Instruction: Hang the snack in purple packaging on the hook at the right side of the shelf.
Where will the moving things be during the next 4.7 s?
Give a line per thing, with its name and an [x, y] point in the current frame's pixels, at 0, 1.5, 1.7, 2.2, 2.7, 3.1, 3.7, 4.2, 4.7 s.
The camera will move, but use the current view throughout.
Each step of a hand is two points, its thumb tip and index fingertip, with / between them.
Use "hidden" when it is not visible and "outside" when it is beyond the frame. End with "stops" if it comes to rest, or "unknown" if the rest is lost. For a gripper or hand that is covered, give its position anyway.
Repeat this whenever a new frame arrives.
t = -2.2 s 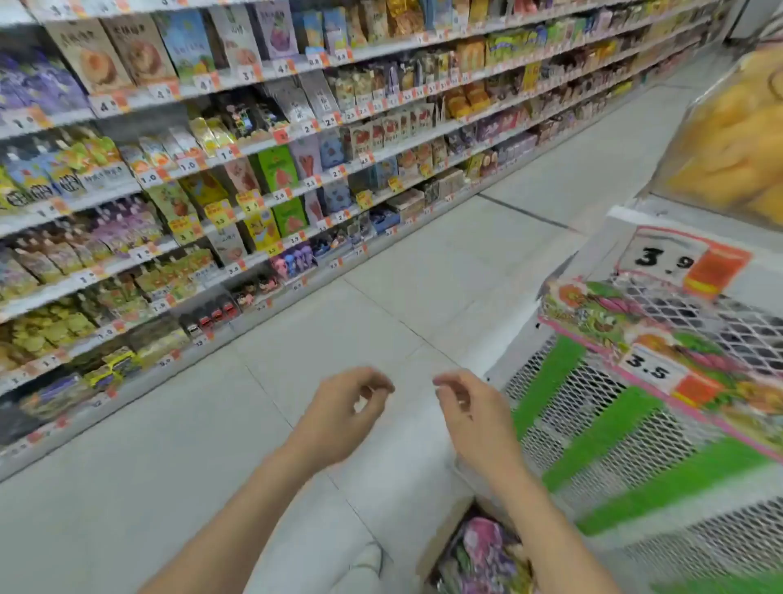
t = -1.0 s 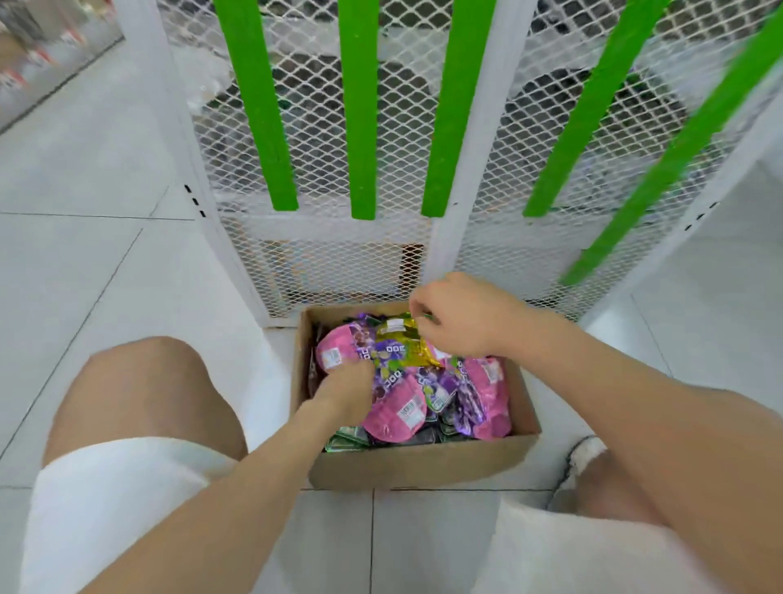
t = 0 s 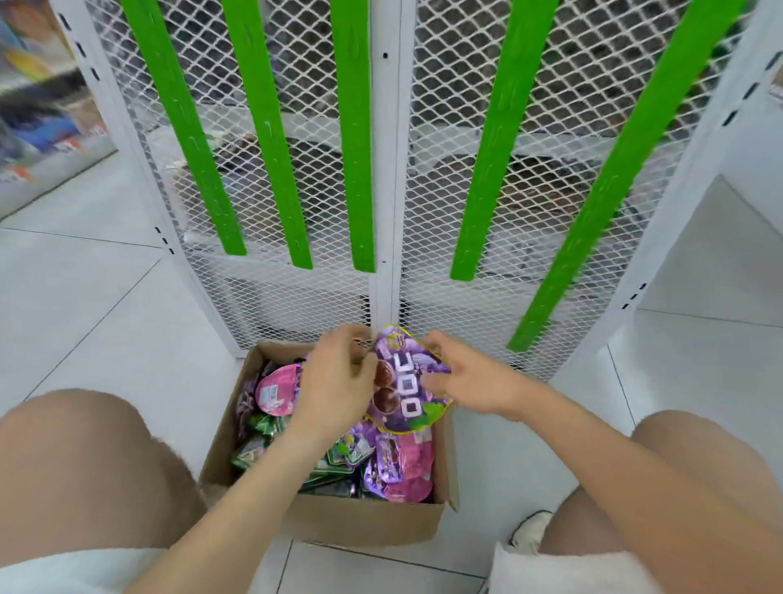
purple grape candy pouch: [405, 382] [547, 344] [534, 371] [512, 467] [506, 453] [514, 457] [523, 449] [539, 444] [544, 382]
purple grape candy pouch: [404, 459] [404, 459] [404, 459] [404, 459] [404, 459] [404, 459] [404, 459] [404, 459] [433, 447]
long green hanging strip: [624, 171] [623, 166] [612, 192] [600, 246] [583, 259] [582, 266] [568, 272] [596, 271] [609, 245]
left hand: [372, 355]/[374, 337] [498, 323]/[504, 334] [490, 351]/[474, 370] [465, 407]/[459, 419] [470, 397]/[456, 420] [472, 395]/[463, 418] [469, 391]/[464, 412] [446, 483]/[433, 479] [427, 453]/[415, 448]
right hand: [424, 382]/[414, 365] [524, 336]/[519, 332] [510, 356]/[505, 350] [483, 434]/[502, 452] [475, 415]/[499, 439] [472, 424]/[494, 426] [474, 422]/[513, 438] [526, 411]/[534, 417] [537, 434]/[541, 423]

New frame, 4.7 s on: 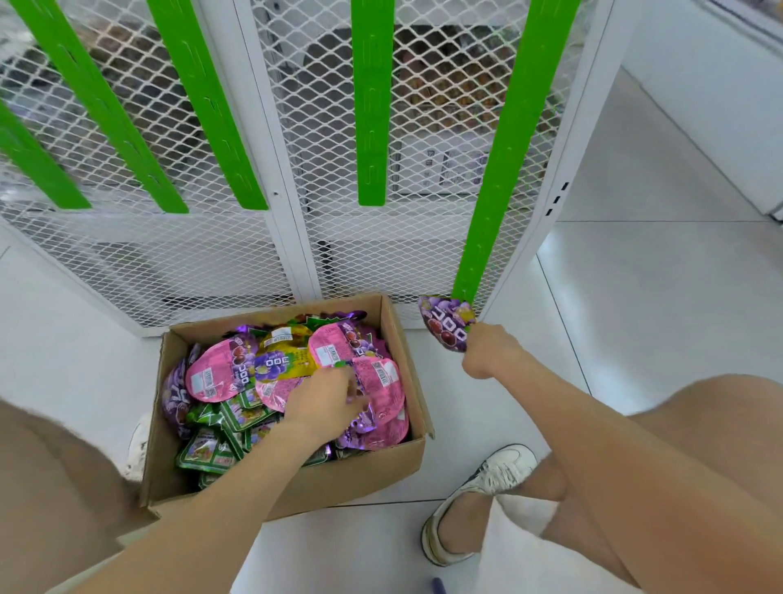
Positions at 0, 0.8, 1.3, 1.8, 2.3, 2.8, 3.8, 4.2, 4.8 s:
purple grape candy pouch: [373, 392] [414, 346] [502, 302] [480, 278] [463, 314] [434, 338] [454, 260] stops
purple grape candy pouch: [377, 431] [377, 431] [377, 431] [377, 431] [377, 431] [377, 431] [386, 367] [415, 314] [472, 282]
long green hanging strip: [509, 147] [509, 147] [509, 147] [513, 85] [502, 94] [486, 109] [512, 94] stops
left hand: [363, 400]/[349, 398] [385, 323]/[389, 325] [421, 301]/[430, 265] [458, 243]/[459, 251] [441, 274]/[424, 297] [426, 287]/[424, 305] [378, 343]/[374, 348] [368, 281]/[377, 320] [431, 277]/[434, 239]
right hand: [472, 359]/[476, 347] [441, 345]/[456, 341] [492, 281]/[517, 286] [466, 263]/[467, 256] [451, 290]/[472, 312] [436, 313]/[462, 329] [421, 401]/[417, 359] [421, 305]/[443, 320] [468, 258]/[475, 281]

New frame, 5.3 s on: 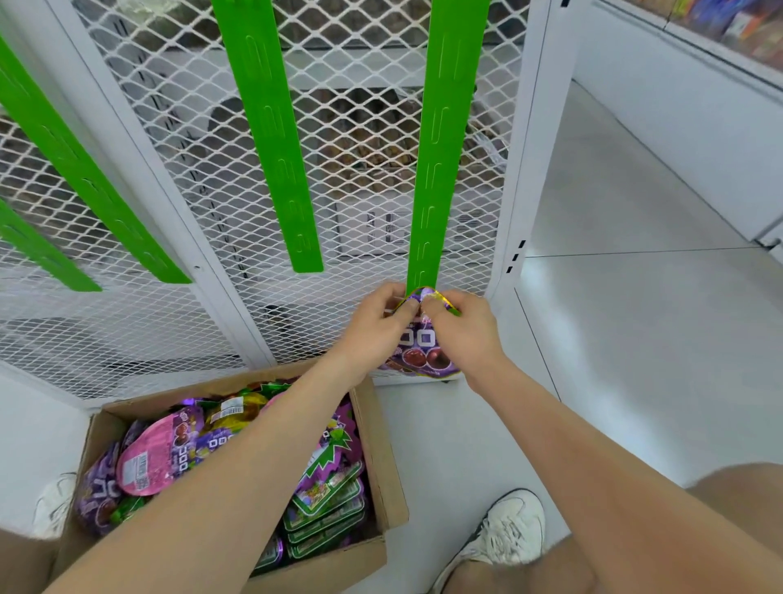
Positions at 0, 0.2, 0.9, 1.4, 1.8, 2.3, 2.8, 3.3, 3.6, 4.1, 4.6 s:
purple grape candy pouch: [423, 338] [419, 345] [412, 368] [383, 343] stops
purple grape candy pouch: hidden hidden hidden [288, 418] [288, 408] [295, 398] [421, 337] [414, 321] [411, 350] [386, 325] [386, 325]
purple grape candy pouch: [155, 530] [155, 530] [155, 530] [155, 530] [155, 530] [155, 530] [155, 530] [155, 530] [155, 530] [155, 530] [196, 473]
long green hanging strip: [439, 147] [436, 149] [432, 158] [434, 144] [434, 144] [434, 144] [434, 144] [441, 119] [431, 126] stops
left hand: [414, 300]/[419, 299] [407, 307]/[416, 304] [400, 317]/[412, 315] [306, 469]/[305, 415] [296, 399]/[309, 387] [300, 359]/[302, 359] [383, 322]/[383, 278] [415, 270]/[417, 283] [400, 277]/[406, 289] [285, 396]/[305, 390] [250, 492]/[259, 442]
right hand: [428, 291]/[430, 316] [433, 297]/[436, 327] [421, 323]/[438, 358] [384, 403]/[389, 414] [356, 411]/[360, 401] [334, 362]/[341, 375] [433, 280]/[440, 309] [434, 271]/[437, 301] [423, 292]/[436, 323] [366, 379]/[382, 392] [320, 414]/[325, 429]

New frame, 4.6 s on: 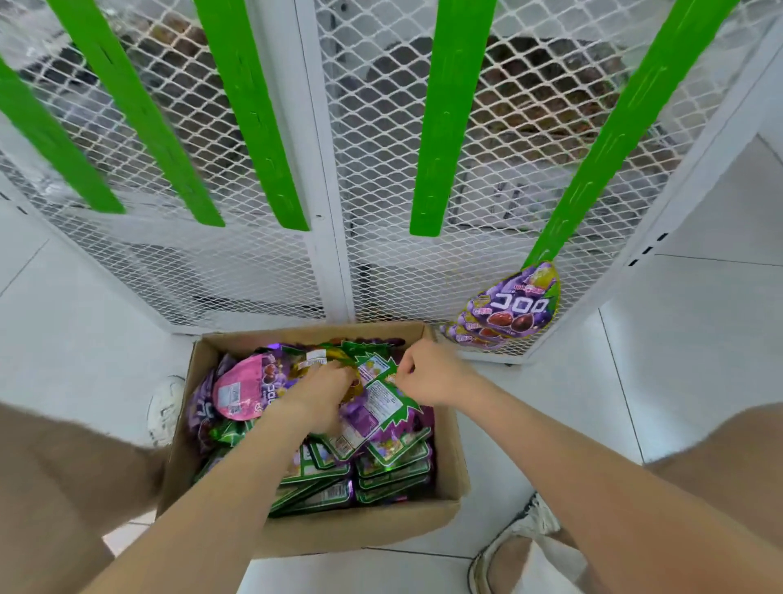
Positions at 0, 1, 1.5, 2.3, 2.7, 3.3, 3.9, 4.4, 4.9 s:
purple grape candy pouch: [321, 414] [436, 348] [563, 291] [551, 304] [532, 277] stops
purple and yellow grape candy pouch: [318, 365] [318, 365] [318, 365] [318, 365] [318, 365] [356, 371] [486, 325] [628, 241] [596, 275]
long green hanging strip: [618, 135] [618, 135] [618, 135] [688, 41] [654, 77] [654, 77] [654, 77] outside outside
left hand: [332, 437]/[340, 393] [411, 320]/[412, 314] [525, 281]/[531, 229] [555, 227]/[558, 250] [442, 297]/[458, 294] [362, 392]/[366, 390] [436, 288]/[448, 291] [583, 220]/[605, 181] [571, 205]/[589, 217]
right hand: [409, 377]/[414, 392] [460, 317]/[451, 331] [575, 250]/[580, 288] [581, 246]/[583, 284] [523, 306]/[526, 293] [439, 395]/[444, 408] [491, 294]/[487, 304] [644, 185]/[617, 201] [616, 206]/[596, 237]

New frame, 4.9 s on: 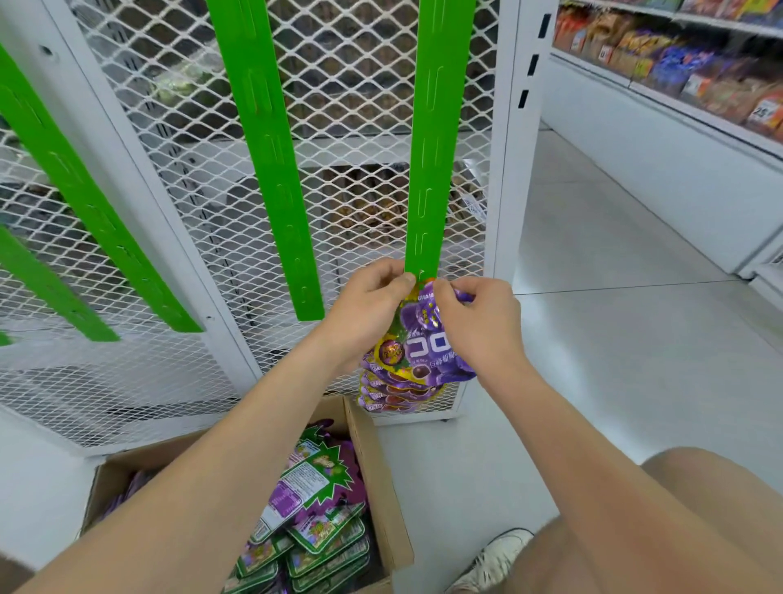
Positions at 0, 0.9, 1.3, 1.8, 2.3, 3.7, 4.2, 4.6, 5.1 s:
purple and yellow grape candy pouch: [426, 337] [413, 342] [400, 337] stops
purple grape candy pouch: [150, 499] [150, 499] [150, 499] [153, 506] [164, 496] [273, 411] [395, 326] [423, 283] [425, 298]
long green hanging strip: [433, 141] [429, 141] [407, 183] [407, 183] [407, 183] [407, 183] [407, 183] [434, 101] [438, 110]
left hand: [409, 280]/[423, 287] [406, 269]/[416, 286] [329, 364]/[340, 351] [232, 495]/[214, 478] [213, 527]/[214, 506] [255, 381]/[272, 387] [361, 328]/[369, 282] [415, 261]/[425, 239] [416, 247]/[423, 246]
right hand: [442, 275]/[439, 301] [437, 282]/[438, 315] [373, 375]/[368, 372] [320, 454]/[326, 460] [291, 473]/[298, 470] [308, 391]/[307, 395] [415, 283]/[407, 294] [445, 225]/[436, 251] [449, 237]/[447, 267]

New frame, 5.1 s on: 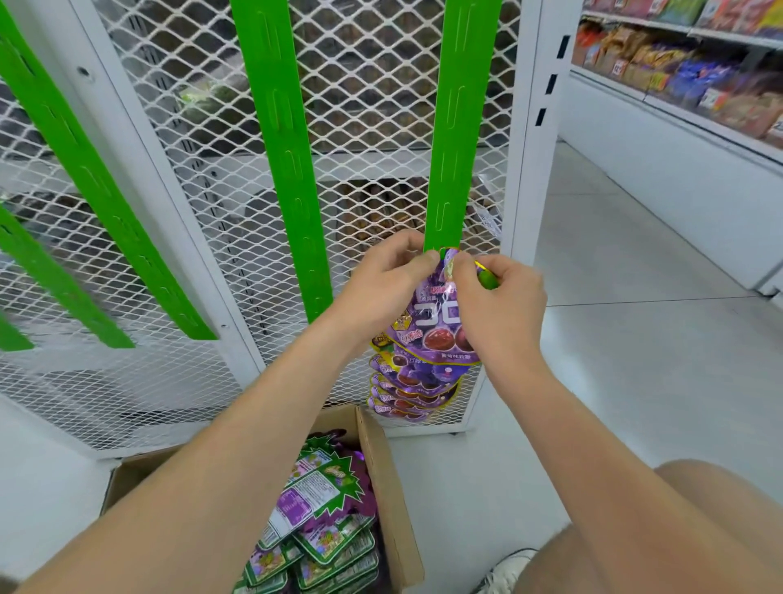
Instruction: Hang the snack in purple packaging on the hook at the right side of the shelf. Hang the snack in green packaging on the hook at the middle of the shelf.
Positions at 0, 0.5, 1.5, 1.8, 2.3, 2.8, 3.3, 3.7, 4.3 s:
purple grape candy pouch: [438, 311] [424, 299] [433, 306] stops
green cartoon snack pouch: [311, 497] [311, 497] [327, 500] [332, 451] [379, 394] [367, 391] [309, 398] [325, 406] [322, 409]
long green hanging strip: [456, 129] [435, 111] stops
short green hanging strip: [290, 159] [290, 159] [290, 159] [290, 159] [299, 139] [300, 157] [278, 153] [293, 160] [305, 174]
left hand: [430, 260]/[437, 259] [388, 301]/[396, 272] [280, 497]/[287, 493] [256, 445]/[249, 463] [332, 281]/[291, 276] [310, 305]/[301, 299] [269, 328]/[267, 352] [269, 321]/[275, 348] [280, 325]/[279, 353]
right hand: [463, 251]/[461, 281] [439, 305]/[448, 281] [356, 535]/[332, 478] [328, 424]/[332, 426] [343, 361]/[343, 360] [324, 355]/[326, 339] [292, 365]/[278, 366] [289, 353]/[301, 337] [302, 357]/[317, 345]

